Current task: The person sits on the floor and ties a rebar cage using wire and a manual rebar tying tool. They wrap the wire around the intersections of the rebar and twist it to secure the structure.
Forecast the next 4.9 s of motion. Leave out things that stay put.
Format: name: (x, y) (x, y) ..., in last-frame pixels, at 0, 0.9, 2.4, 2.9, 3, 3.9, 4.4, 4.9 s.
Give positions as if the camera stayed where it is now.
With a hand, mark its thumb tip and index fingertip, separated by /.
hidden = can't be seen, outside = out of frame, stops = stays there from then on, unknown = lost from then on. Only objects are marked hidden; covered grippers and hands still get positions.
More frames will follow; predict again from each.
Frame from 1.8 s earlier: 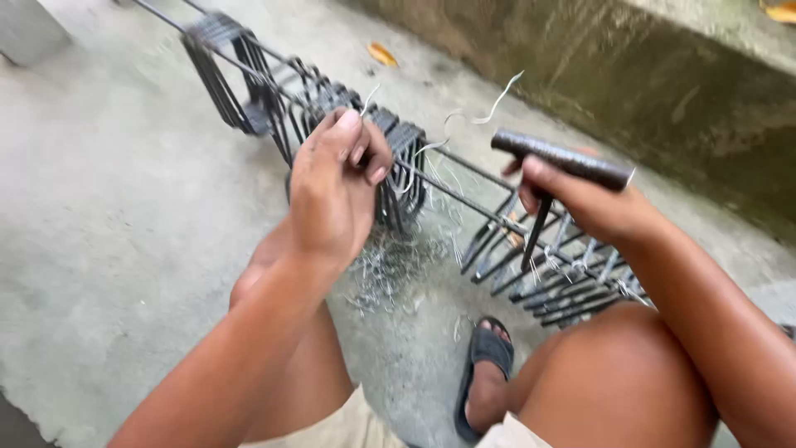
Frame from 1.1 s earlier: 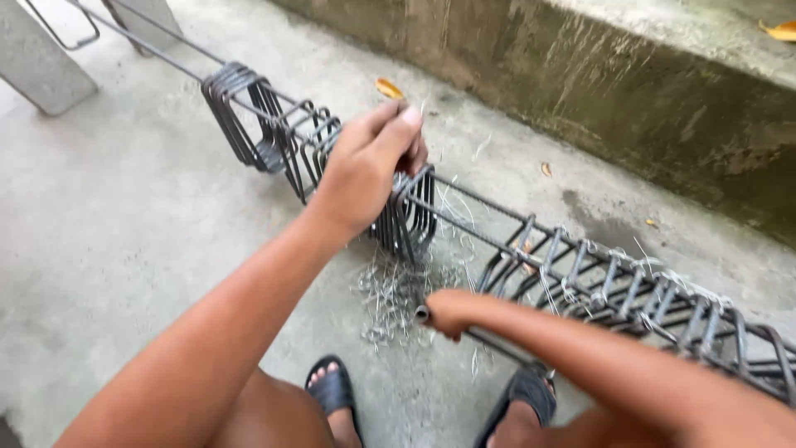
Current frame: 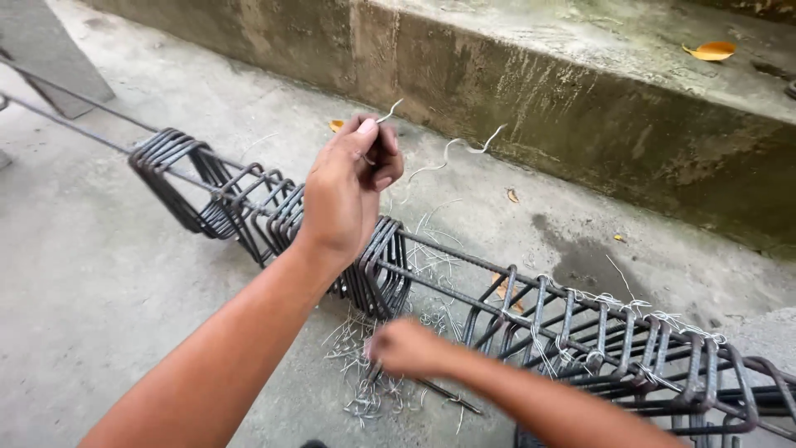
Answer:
piece of silver tie wire: (415, 173) (544, 305) (656, 211) (547, 114) (527, 112) (516, 167) (512, 178) (491, 210)
left hand: (367, 127)/(389, 144) (473, 194)/(514, 262) (554, 88)/(604, 137) outside (449, 13)/outside (439, 73)/(470, 68) (442, 63)/(474, 36) (442, 65)/(465, 45)
right hand: (387, 351)/(374, 361) (673, 174)/(587, 189) outside/(777, 78) outside (655, 0)/(607, 13) (625, 32)/(585, 97) (602, 41)/(555, 57) (572, 95)/(532, 77)

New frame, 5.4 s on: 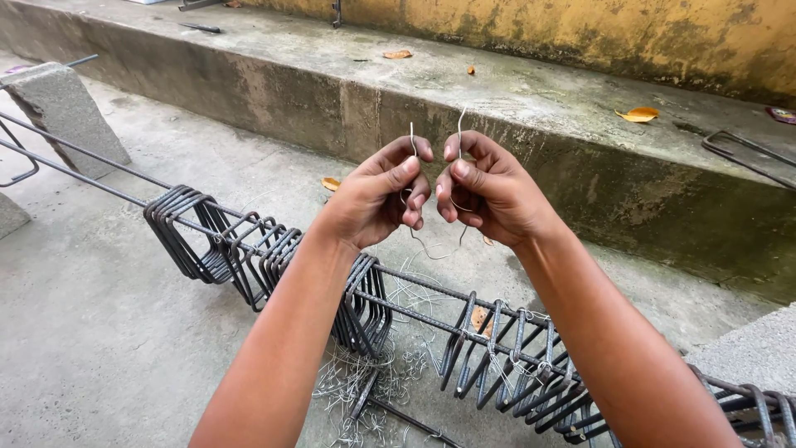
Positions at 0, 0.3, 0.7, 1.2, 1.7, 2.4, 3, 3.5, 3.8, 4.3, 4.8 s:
piece of silver tie wire: (434, 256) (433, 255) (430, 234) (417, 191) (410, 185) (392, 196) (388, 196) (394, 193) (402, 221) (426, 241) (457, 237)
left hand: (412, 156)/(427, 147) (419, 158)/(430, 151) (419, 149)/(435, 140) (415, 148)/(428, 137) (404, 151)/(422, 141) (337, 129)/(352, 133) (333, 137)/(348, 135) (350, 129)/(360, 130) (357, 157)/(370, 153) (414, 177)/(439, 187) (451, 196)/(476, 208)
right hand: (458, 161)/(452, 150) (447, 161)/(441, 153) (440, 160)/(432, 125) (427, 174)/(423, 125) (432, 205)/(417, 160) (427, 177)/(403, 195) (417, 184)/(406, 191) (439, 208)/(432, 184) (455, 208)/(444, 211) (412, 281)/(399, 254) (416, 276)/(423, 283)

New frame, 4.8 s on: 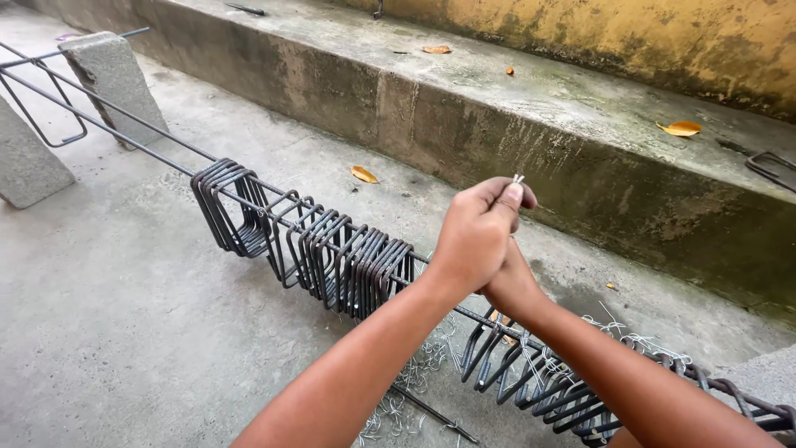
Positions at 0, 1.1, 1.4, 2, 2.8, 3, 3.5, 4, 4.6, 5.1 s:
piece of silver tie wire: (510, 230) (471, 229) (479, 227) (470, 278) (505, 259) (516, 264) (478, 236) (469, 237) (463, 242) (485, 241)
left hand: (513, 190)/(537, 203) (429, 142)/(436, 178) (437, 139)/(448, 177) (477, 179)/(464, 210) (517, 186)/(521, 247) (538, 202)/(546, 255) (477, 172)/(493, 218) (443, 121)/(432, 172) (459, 125)/(455, 179) (464, 114)/(454, 176)
right hand: (461, 266)/(468, 273) (516, 243)/(496, 233) (526, 243)/(531, 282) (488, 356)/(506, 350) (464, 289)/(483, 280) (466, 286)/(484, 275) (455, 278)/(449, 274) (507, 251)/(475, 283) (472, 272)/(475, 306) (514, 257)/(508, 310)

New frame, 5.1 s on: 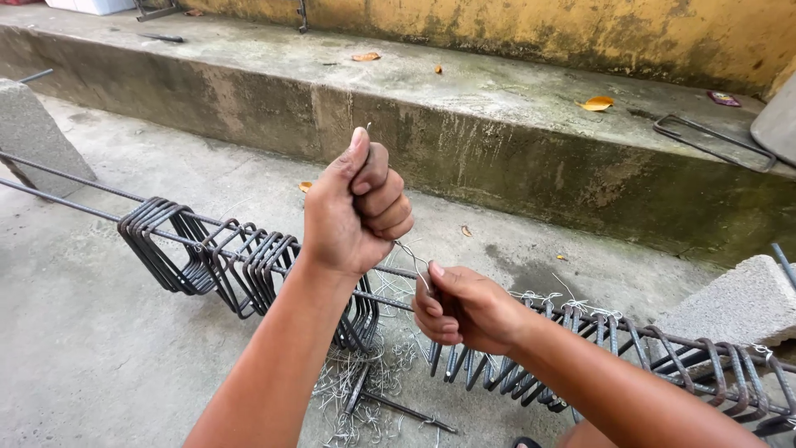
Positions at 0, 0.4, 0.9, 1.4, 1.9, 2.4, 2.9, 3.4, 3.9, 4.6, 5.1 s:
piece of silver tie wire: (400, 246) (448, 268) (521, 215) (514, 247) (456, 227) (446, 247) (449, 272) (441, 269) (468, 307) (446, 251) (449, 237)
left hand: (349, 126)/(353, 188) (467, 177)/(450, 225) (526, 172)/(528, 212) (534, 183)/(533, 226) (455, 154)/(467, 218) (449, 191)/(484, 197) (457, 199)/(479, 242) (450, 211)/(466, 245) (497, 248)/(494, 287) (444, 193)/(468, 238) (437, 164)/(460, 208)
right hand: (437, 257)/(440, 310) (454, 286)/(446, 329) (471, 285)/(471, 250) (470, 307)/(495, 312) (418, 298)/(413, 291) (413, 318)/(444, 313) (419, 362)/(458, 336) (416, 331)/(421, 323) (415, 338)/(410, 318) (413, 307)/(418, 321) (418, 298)/(441, 321)

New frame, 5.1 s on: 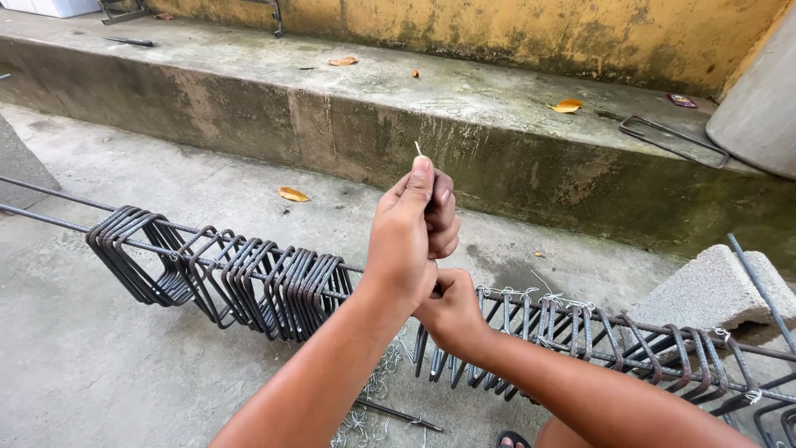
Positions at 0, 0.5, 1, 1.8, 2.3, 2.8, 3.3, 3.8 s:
piece of silver tie wire: (429, 230) (412, 231) (392, 261) (458, 303) (435, 275) (409, 263) (409, 260) (411, 267)
left hand: (416, 159)/(438, 201) (392, 168)/(423, 203) (342, 176)/(372, 199) (448, 305)/(445, 317) (420, 280)/(420, 294) (397, 265)/(401, 278) stops
right hand: (401, 293)/(424, 313) (398, 306)/(390, 311) (406, 312)/(398, 289) (486, 316)/(479, 325) (462, 279)/(473, 282) (435, 262)/(442, 265) (438, 246)/(440, 246) (435, 288)/(437, 283)

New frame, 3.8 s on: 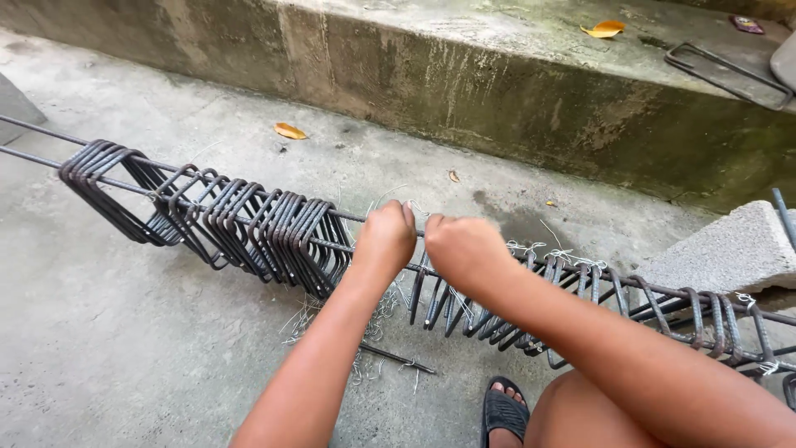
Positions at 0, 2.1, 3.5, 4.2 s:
T-handled metal rebar tying tool: (376, 351) (376, 351) (376, 351) (345, 353)
piece of silver tie wire: (418, 214) (494, 227) (430, 191) (435, 210)
right hand: (443, 237)/(445, 233) (512, 221)/(512, 241) (372, 392)/(376, 385) (338, 359)/(344, 355)

